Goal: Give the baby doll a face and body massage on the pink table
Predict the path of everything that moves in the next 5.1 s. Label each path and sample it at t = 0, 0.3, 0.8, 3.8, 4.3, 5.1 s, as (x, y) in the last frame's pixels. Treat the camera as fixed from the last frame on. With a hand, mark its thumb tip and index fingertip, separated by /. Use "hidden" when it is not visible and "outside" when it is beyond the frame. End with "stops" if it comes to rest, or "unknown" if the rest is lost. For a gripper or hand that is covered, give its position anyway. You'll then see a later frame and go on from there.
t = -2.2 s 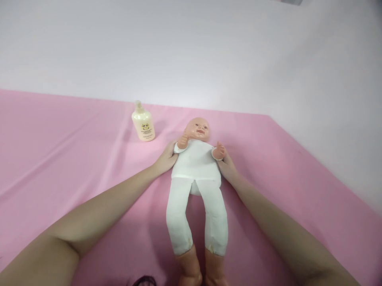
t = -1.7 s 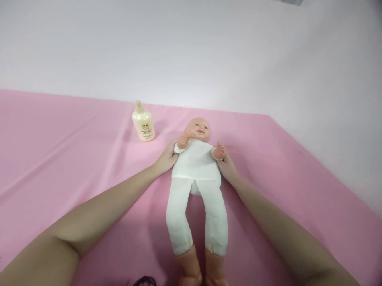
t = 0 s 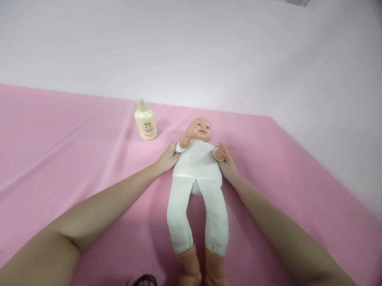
left hand: (184, 151)/(188, 141) (184, 151)/(188, 141) (184, 151)/(188, 141) (181, 151)/(186, 141) (181, 151)/(184, 141) (181, 148)/(179, 138)

